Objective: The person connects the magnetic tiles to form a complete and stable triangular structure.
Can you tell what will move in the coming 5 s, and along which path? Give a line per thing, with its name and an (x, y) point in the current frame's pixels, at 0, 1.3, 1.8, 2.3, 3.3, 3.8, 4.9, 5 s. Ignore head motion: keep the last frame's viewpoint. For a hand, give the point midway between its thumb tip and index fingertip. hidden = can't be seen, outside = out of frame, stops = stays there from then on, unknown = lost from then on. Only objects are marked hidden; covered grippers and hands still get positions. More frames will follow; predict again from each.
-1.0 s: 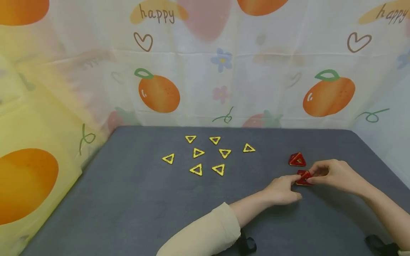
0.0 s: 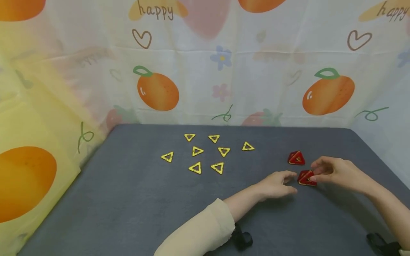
yellow and red triangular tile: (247, 146) (247, 146) (247, 146) (248, 146) (248, 147) (248, 147) (237, 149) (232, 154)
left hand: (293, 182) (170, 136) (167, 153) (168, 154) stops
right hand: (305, 172) (250, 135) (242, 136) (242, 142) (242, 144) (242, 144) (233, 146) (229, 151)

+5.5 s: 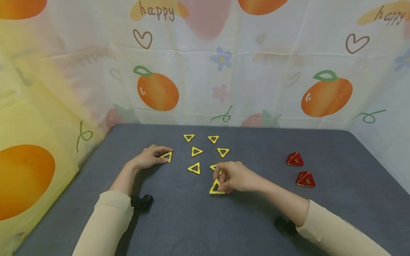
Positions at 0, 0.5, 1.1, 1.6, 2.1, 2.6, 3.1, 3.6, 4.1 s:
yellow and red triangular tile: (217, 188) (214, 196) stops
yellow and red triangular tile: (167, 156) (167, 156) (167, 156) (167, 156) (163, 155) (169, 155) (200, 179) (207, 188) (208, 192)
left hand: (168, 155) (168, 156) (168, 156) (167, 156) (162, 154) (168, 155) (198, 180) (205, 191) (206, 194)
right hand: (213, 184) (210, 192) (211, 192) (211, 195) stops

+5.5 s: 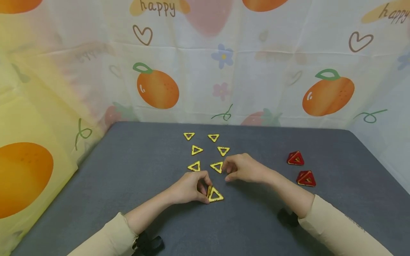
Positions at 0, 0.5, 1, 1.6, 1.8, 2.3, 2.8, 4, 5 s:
yellow and red triangular tile: (218, 167) (218, 167) (218, 167) (217, 167) (217, 167) (219, 166) (219, 164) (221, 179) (219, 189)
right hand: (220, 176) (222, 157) (217, 160) (215, 165) (215, 166) (216, 167) (216, 162) (216, 178) (215, 189)

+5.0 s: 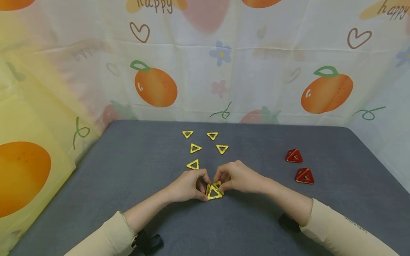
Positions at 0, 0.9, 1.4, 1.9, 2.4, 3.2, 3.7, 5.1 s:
right hand: (213, 187) (210, 190) (210, 190) (211, 189) (218, 165) (219, 143) (218, 147) (219, 149)

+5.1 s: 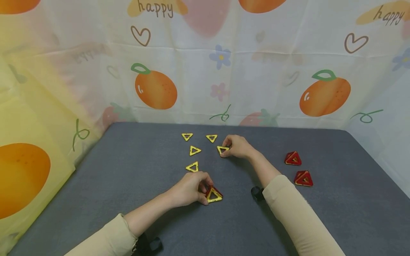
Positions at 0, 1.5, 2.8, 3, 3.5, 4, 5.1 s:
yellow and red triangular tile: (222, 150) (223, 151) (214, 194) (213, 194) (213, 195) (213, 196) (217, 190)
left hand: (207, 194) (207, 195) (206, 195) (206, 195) (207, 195) (206, 195) (213, 187)
right hand: (218, 151) (220, 152) (212, 194) (212, 194) (210, 191) (213, 196) (218, 191)

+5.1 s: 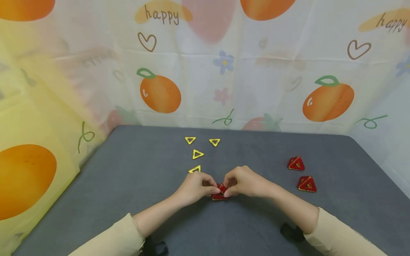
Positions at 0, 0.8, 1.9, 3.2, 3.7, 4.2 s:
yellow and red triangular tile: (220, 196) (248, 168) (273, 161) (274, 164) (274, 164) hidden
yellow and red triangular tile: (217, 192) (245, 164) (270, 157) (271, 161) (271, 161) hidden
yellow and red triangular tile: (223, 191) (251, 164) (276, 156) (277, 160) (277, 160) hidden
yellow and red triangular tile: (220, 193) (248, 166) (273, 159) (274, 162) (274, 162) hidden
left hand: (215, 190) (240, 168) (264, 157) (238, 149) (198, 154) (193, 166)
right hand: (221, 194) (247, 166) (271, 158) (263, 144) (246, 139) (231, 138)

